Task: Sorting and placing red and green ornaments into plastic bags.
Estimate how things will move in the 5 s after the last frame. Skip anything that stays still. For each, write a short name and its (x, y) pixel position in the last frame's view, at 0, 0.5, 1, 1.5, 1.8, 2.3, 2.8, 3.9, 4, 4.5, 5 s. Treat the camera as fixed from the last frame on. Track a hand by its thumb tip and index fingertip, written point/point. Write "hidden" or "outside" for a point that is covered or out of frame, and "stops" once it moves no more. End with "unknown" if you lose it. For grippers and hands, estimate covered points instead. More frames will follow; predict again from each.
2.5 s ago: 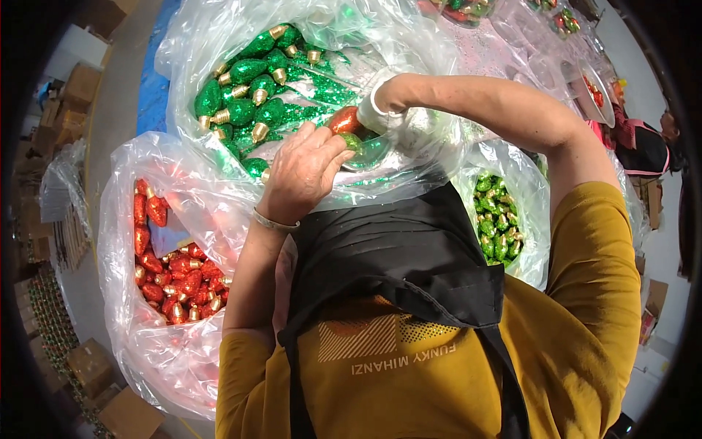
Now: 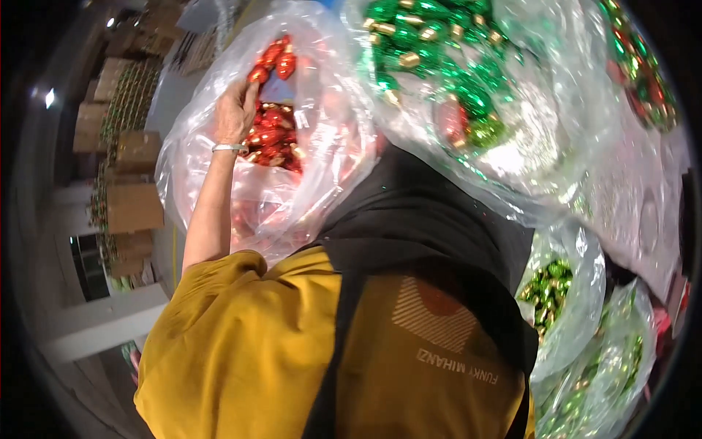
clear plastic tub: (467, 123) (467, 123) (467, 123) (467, 123) (467, 123) (467, 123) (476, 114) (480, 89) (483, 91) (467, 84) (493, 108)
red glitter bulb ornament: (285, 63) (305, 52) (296, 47) (498, 127) (499, 133) (507, 113) (504, 111) (488, 76) (484, 74) (491, 85) (499, 98)
lime glitter bulb ornament: hidden hidden (474, 157) (502, 185) (512, 190) (515, 107) (510, 120) (494, 110) (489, 107) (477, 115) (464, 124)
left hand: (261, 88)/(257, 87) (304, 60)/(300, 57) (310, 63)/(296, 34) (471, 128)/(499, 121) (481, 128)/(503, 124) (502, 96)/(507, 92) (503, 100)/(514, 95) (449, 106)/(469, 102) (446, 107)/(470, 104) (440, 104)/(461, 104) (470, 103)/(494, 102)
right hand: (518, 303)/(516, 304) (548, 282)/(546, 269) (494, 181)/(507, 162) (520, 202)/(525, 194) (520, 196)/(519, 175) (521, 96)/(530, 76) (509, 119)/(509, 95) (498, 86)/(510, 86) (489, 86)/(503, 84) (465, 88)/(469, 87) (497, 44)/(493, 35)

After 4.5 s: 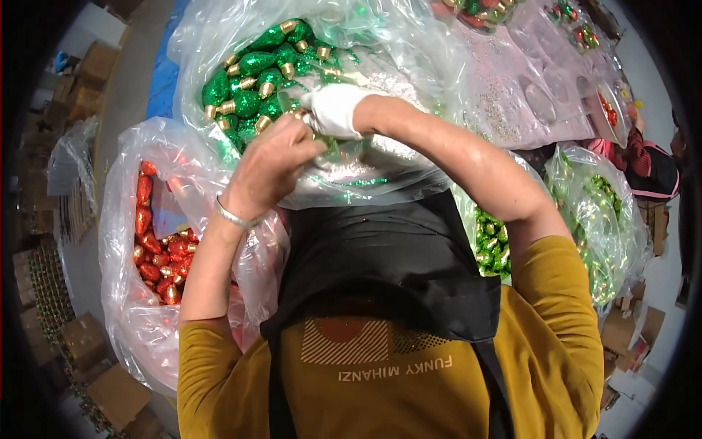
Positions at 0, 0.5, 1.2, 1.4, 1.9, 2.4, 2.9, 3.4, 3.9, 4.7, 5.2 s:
clear plastic tub: (316, 123) (355, 134) (345, 145) (347, 147) (330, 139) (330, 139) (338, 144) (329, 146) (342, 135) (347, 128) (347, 128)
red glitter bulb ornament: (338, 109) (352, 117) (349, 124) (349, 125) (321, 122) (321, 122) (334, 122) (320, 115) (349, 118) (329, 118) (329, 118)
lime glitter bulb ornament: (337, 139) (331, 155) stops
green glitter bulb ornament: hidden hidden (283, 169) (283, 169) (300, 151) (323, 128) (358, 97) (358, 114) (357, 126) stops
left hand: (304, 157)/(322, 145) (330, 141)/(350, 125) (342, 140)/(364, 117) (341, 144)/(356, 121) (190, 168)/(193, 158) (270, 132)/(277, 117) (325, 154)/(340, 143) (323, 159)/(323, 154) (348, 150)/(357, 109) (196, 154)/(192, 141) (200, 267)/(197, 261)
right hand: (314, 122)/(315, 117) (315, 58)/(308, 52) (373, 44)/(366, 42) (321, 75)/(319, 74) (293, 196)/(292, 190) (316, 204)/(313, 196) (377, 105)/(355, 65) (358, 154)/(349, 138) (380, 159)/(384, 147) (418, 111)/(413, 87) (500, 236)/(502, 237)

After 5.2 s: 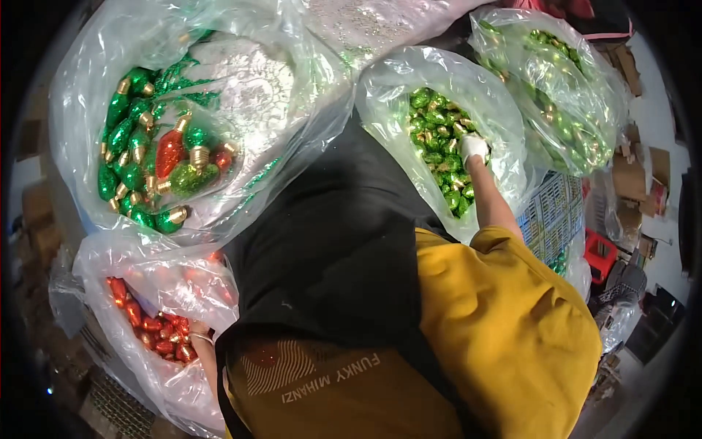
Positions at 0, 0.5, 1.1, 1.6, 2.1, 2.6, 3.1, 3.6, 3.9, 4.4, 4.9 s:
clear plastic tub: (189, 157) (189, 157) (189, 157) (195, 171) (202, 186) (188, 178) (187, 181) (188, 177) (187, 175) (193, 169) (196, 170)
red glitter bulb ornament: hidden (109, 197) (197, 164) (205, 173) (208, 183) (199, 174) (201, 173) (208, 183) (212, 180) (206, 179) (199, 185)
lime glitter bulb ornament: hidden hidden hidden (346, 78) (148, 197) (139, 173) (144, 181) (152, 187) (157, 191) (166, 197) (166, 197)
left hand: (204, 315)/(200, 312) (124, 230)/(85, 209) (210, 178)/(186, 138) (220, 190)/(200, 159) (218, 212)/(204, 194) (219, 205)/(203, 184) (222, 201)/(202, 181) (219, 205)/(203, 184) (226, 203)/(209, 184) (222, 207)/(204, 181) (216, 209)/(202, 188)
right hand: (455, 133)/(458, 133) (385, 98)/(382, 100) (426, 151)/(428, 150) (382, 47)/(378, 38) (178, 144)/(169, 127) (179, 147)/(170, 139) (170, 119)/(156, 114) (191, 146)/(179, 138) (182, 137)/(177, 127) (165, 160)/(149, 170) (175, 149)/(146, 163)

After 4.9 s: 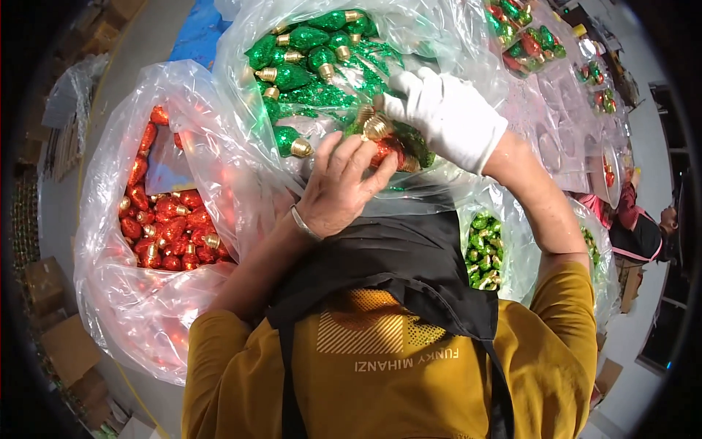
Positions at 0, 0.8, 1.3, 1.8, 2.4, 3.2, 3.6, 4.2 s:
clear plastic tub: (393, 143) (397, 141) (418, 133) (414, 120) (497, 120) (414, 271) (423, 260) (453, 238)
red glitter bulb ornament: hidden hidden hidden hidden (492, 61) (439, 134) (404, 180) (426, 189)
red glitter bulb ornament: (386, 154) (391, 151) (405, 139) (407, 120) (513, 82) (412, 283) (417, 300) (443, 292)
lime glitter bulb ornament: (416, 145) (416, 145) (416, 145) (443, 109) (452, 156) (460, 266) (472, 288) (513, 264)
green glitter bulb ornament: (378, 123) (386, 108) (410, 96) (399, 71) (486, 45) (374, 247) (374, 273) (401, 276)
left hand: (373, 180)/(392, 159) (387, 180)/(392, 139) (391, 159)/(401, 122) (400, 137)/(409, 104) (377, 98)/(381, 92) (396, 116)/(430, 159) (392, 118)/(407, 139) (429, 117)/(437, 123)
right hand: (415, 120)/(387, 98) (402, 129)/(396, 99) (431, 161)/(432, 149) (430, 133)/(433, 125) (533, 106)/(533, 103) (459, 314)/(456, 298) (457, 321)/(452, 312) (481, 307)/(475, 294)

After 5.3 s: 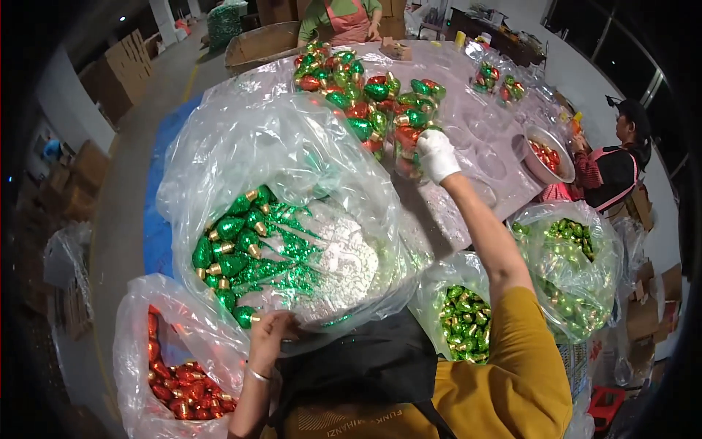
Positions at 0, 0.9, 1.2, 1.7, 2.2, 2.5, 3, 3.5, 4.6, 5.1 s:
clear plastic tub: (415, 134) (401, 89) (409, 82) stops
clear plastic tub: hidden hidden (469, 124) (342, 256) (312, 231) hidden hidden hidden hidden (312, 274)
plastic bag of green ornaments: (287, 225) (287, 225) (287, 225) (287, 225) (295, 234) (295, 227) (286, 223) (293, 237) (304, 247) (280, 256)
left hand: (289, 314)/(294, 310) (389, 109)/(368, 122) (383, 119)/(377, 127) (135, 329)/(142, 330) (228, 284)/(192, 259) (217, 219)/(204, 210) (155, 225)/(148, 220) (222, 179)/(218, 190) (198, 243)/(189, 226) (272, 357)/(268, 353)
right hand: (423, 147)/(423, 145) (420, 77)/(423, 77) (456, 115)/(459, 114) (373, 248)/(370, 245) (290, 213)/(293, 196) (286, 198)/(279, 185) (284, 168)/(275, 156) (257, 187)/(248, 173) (260, 219)/(263, 196) (333, 288)/(330, 281)

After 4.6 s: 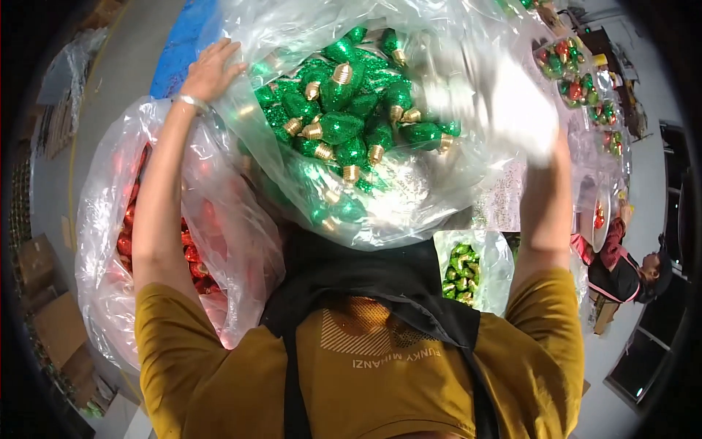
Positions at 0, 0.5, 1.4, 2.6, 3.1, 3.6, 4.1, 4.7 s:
clear plastic tub: hidden (394, 179) (412, 188) (412, 188) (412, 188) (412, 188) (416, 186) (403, 181)
plastic bag of green ornaments: (362, 121) (340, 122) (361, 142) stops
red glitter bulb ornament: hidden hidden (161, 219) hidden (170, 252) hidden hidden hidden
lime glitter bulb ornament: hidden hidden hidden hidden hidden hidden (448, 186) (420, 175)
green glitter bulb ornament: hidden hidden hidden hidden (355, 242) (355, 242) (351, 223) (348, 239)
left hand: (246, 66)/(242, 40) (282, 241)/(278, 234) (177, 236)/(172, 227) (205, 279)/(205, 260) (189, 263)/(174, 243) (336, 203)/(351, 193) (334, 201)/(350, 173) (327, 210)/(329, 195)
right hand: (410, 97)/(412, 64) (407, 208)/(409, 198) (453, 240)/(457, 227) (398, 300)/(398, 299) (414, 274)/(420, 274) (454, 288)/(464, 292) (435, 204)/(463, 162) (419, 189)/(438, 159)

